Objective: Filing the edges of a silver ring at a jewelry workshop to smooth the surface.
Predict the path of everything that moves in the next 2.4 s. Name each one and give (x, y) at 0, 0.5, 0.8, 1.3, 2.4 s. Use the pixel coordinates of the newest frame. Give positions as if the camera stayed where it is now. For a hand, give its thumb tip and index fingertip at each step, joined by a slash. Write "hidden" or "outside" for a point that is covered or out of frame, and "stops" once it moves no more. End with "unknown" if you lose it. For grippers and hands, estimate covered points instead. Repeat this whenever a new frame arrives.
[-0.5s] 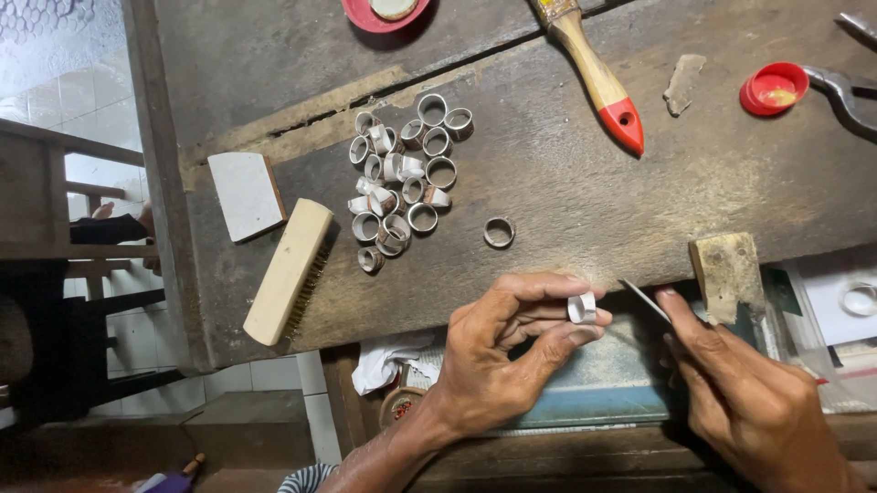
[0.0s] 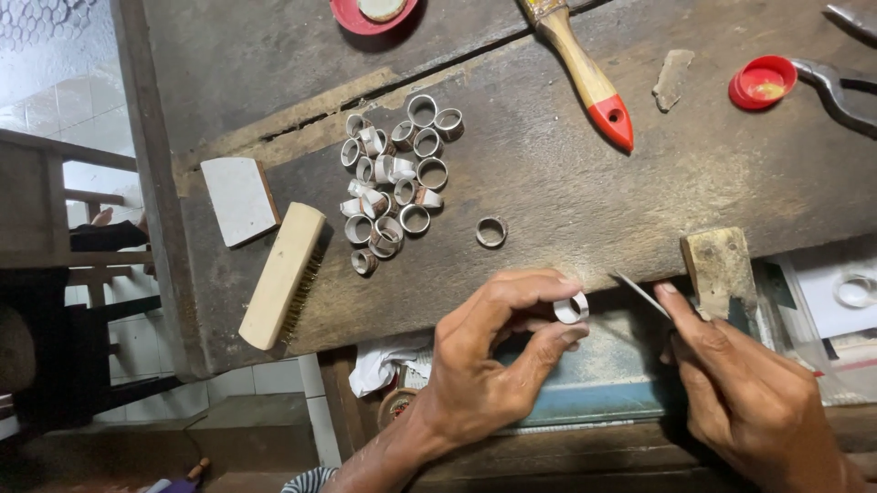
silver ring: (571, 307) (568, 291) (571, 288) (573, 292) (580, 275)
left hand: (577, 330)/(569, 287) (557, 302)/(569, 269) (568, 306)/(569, 261) (579, 301)/(573, 278) (587, 287)/(588, 246)
right hand: (682, 342)/(668, 294) (665, 348)/(668, 302) (675, 357)/(662, 302) (688, 353)/(663, 299) (713, 345)/(665, 301)

